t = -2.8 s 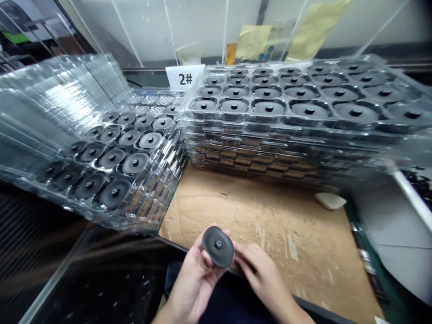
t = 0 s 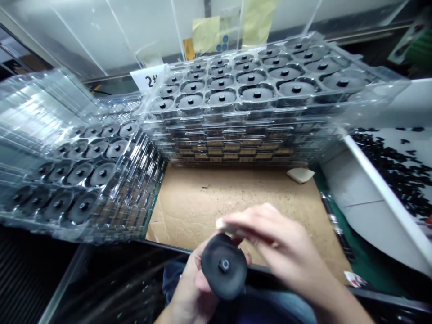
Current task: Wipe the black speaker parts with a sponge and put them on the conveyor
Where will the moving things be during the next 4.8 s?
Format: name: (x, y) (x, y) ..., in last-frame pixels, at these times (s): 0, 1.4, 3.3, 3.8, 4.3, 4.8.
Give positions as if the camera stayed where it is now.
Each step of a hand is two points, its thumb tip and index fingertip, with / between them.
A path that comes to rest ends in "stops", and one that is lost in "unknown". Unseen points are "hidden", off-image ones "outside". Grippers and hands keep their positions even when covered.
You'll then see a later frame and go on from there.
black oval speaker part: (224, 265) (220, 260) (232, 291) (236, 274) (221, 258) (223, 248)
white wedge sponge: (223, 225) (214, 252) (229, 224) (247, 240) (217, 219) (252, 231)
left hand: (207, 276)/(226, 235) (207, 266)/(214, 226) (234, 271)/(256, 281) (243, 272)/(247, 250) (212, 271)/(223, 233) (214, 259)/(220, 225)
right hand: (241, 236)/(223, 232) (249, 255)/(227, 242) (240, 235)/(226, 231) (254, 248)/(237, 237) (237, 233)/(219, 224) (249, 238)/(238, 223)

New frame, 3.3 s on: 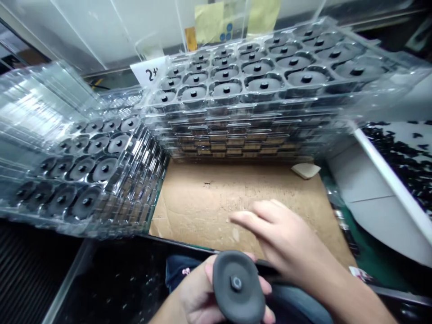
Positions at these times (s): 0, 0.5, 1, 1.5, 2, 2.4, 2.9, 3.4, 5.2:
black oval speaker part: (238, 285) (241, 269) (226, 252) (228, 243) (225, 243) (225, 261) (234, 264) hidden (222, 264)
white wedge sponge: (234, 219) (253, 236) (222, 214) (259, 227) (215, 260) (247, 216) (279, 228) (221, 229) (234, 213)
left hand: (239, 265)/(261, 275) (249, 266)/(252, 244) (218, 265)/(228, 228) (219, 254)/(224, 220) (232, 266)/(226, 226) (222, 264)/(229, 229) (226, 271)/(238, 233) unknown
right hand: (245, 229)/(230, 226) (259, 243)/(242, 232) (243, 228)/(224, 219) (254, 233)/(243, 218) (240, 263)/(220, 253) (256, 224)/(239, 216) (276, 239)/(263, 223) (250, 239)/(227, 236) (238, 219)/(220, 215)

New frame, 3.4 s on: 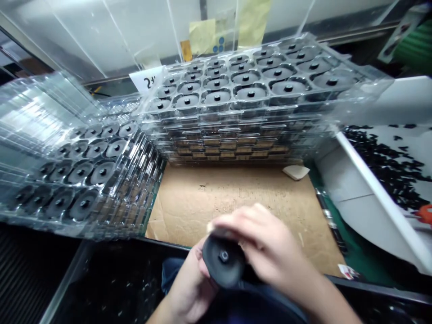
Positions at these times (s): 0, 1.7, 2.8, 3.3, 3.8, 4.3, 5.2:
black oval speaker part: hidden (210, 259) (207, 245) (223, 253) (212, 241) (205, 227) (224, 257)
white wedge sponge: (213, 229) (226, 214) (218, 225) stops
right hand: (236, 235)/(216, 234) (227, 218)/(211, 214) (239, 244)/(234, 229) (224, 229)/(223, 227) unknown

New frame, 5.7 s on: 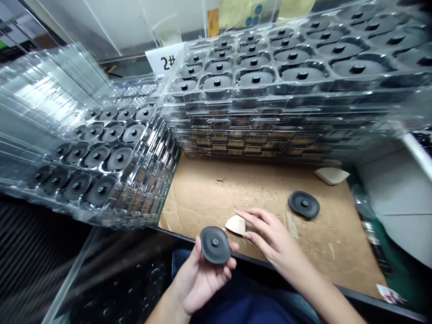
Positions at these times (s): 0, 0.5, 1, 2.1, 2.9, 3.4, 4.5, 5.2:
black oval speaker part: (215, 245) (203, 229) (211, 234) (212, 230) (222, 245) (228, 251) (236, 256) (228, 230)
white wedge sponge: (236, 225) (242, 216) (216, 256) (241, 237) (242, 291) (233, 280) (251, 264) (264, 242)
left hand: (201, 235)/(226, 237) (191, 232)/(198, 215) (219, 249)/(199, 219) (206, 240)/(199, 213) (223, 262)/(219, 220) (233, 266)/(224, 224) (239, 271)/(230, 225) (213, 231)/(227, 217)
right hand: (243, 236)/(232, 218) (241, 220)/(236, 208) (232, 253)/(217, 243) (243, 231)/(236, 228) (250, 277)/(234, 275) (244, 276)/(221, 269) (268, 264)/(248, 259) (267, 237)/(260, 229)

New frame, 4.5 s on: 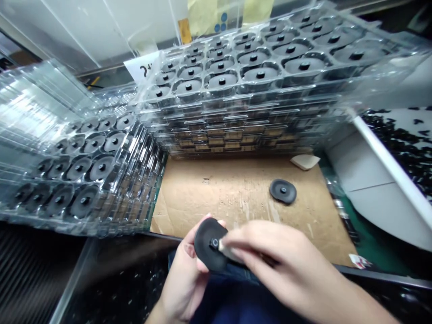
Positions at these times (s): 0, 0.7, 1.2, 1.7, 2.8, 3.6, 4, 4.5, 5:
black oval speaker part: (213, 245) (208, 223) (213, 228) (213, 238) (211, 244) (205, 237) (207, 240) (208, 231) (210, 218)
white wedge sponge: (229, 251) (250, 232) (243, 220) (240, 239) (240, 254) (234, 242) (231, 263) (261, 216) (247, 243)
left hand: (211, 256)/(209, 218) (192, 225)/(207, 211) (197, 230)/(207, 214) (201, 248)/(207, 215) (201, 248)/(211, 218) (200, 260)/(199, 215) (202, 256)/(201, 214) (205, 248)/(200, 206) (197, 217)/(201, 201)
right hand: (239, 247)/(221, 245) (251, 227)/(245, 220) (250, 233)/(237, 218) (246, 259)/(225, 242) (247, 252)/(225, 239) (240, 255)/(221, 238) (240, 258)/(219, 243) (265, 215)/(253, 211) (250, 239)/(241, 229)

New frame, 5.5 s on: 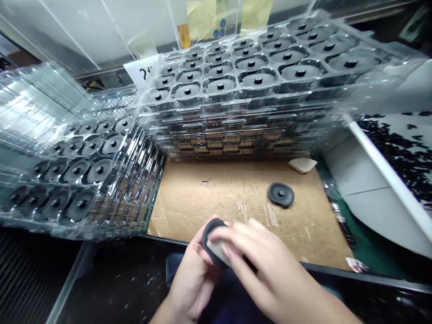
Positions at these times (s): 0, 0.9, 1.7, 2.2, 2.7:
black oval speaker part: (215, 242) hidden hidden (211, 256) (207, 264)
white wedge sponge: (219, 249) (208, 221) (191, 264) (236, 236) (187, 241)
right hand: (221, 248)/(201, 243) (230, 235)/(210, 232) (217, 262)/(194, 253) (241, 235)/(230, 230) (221, 242)/(200, 237)

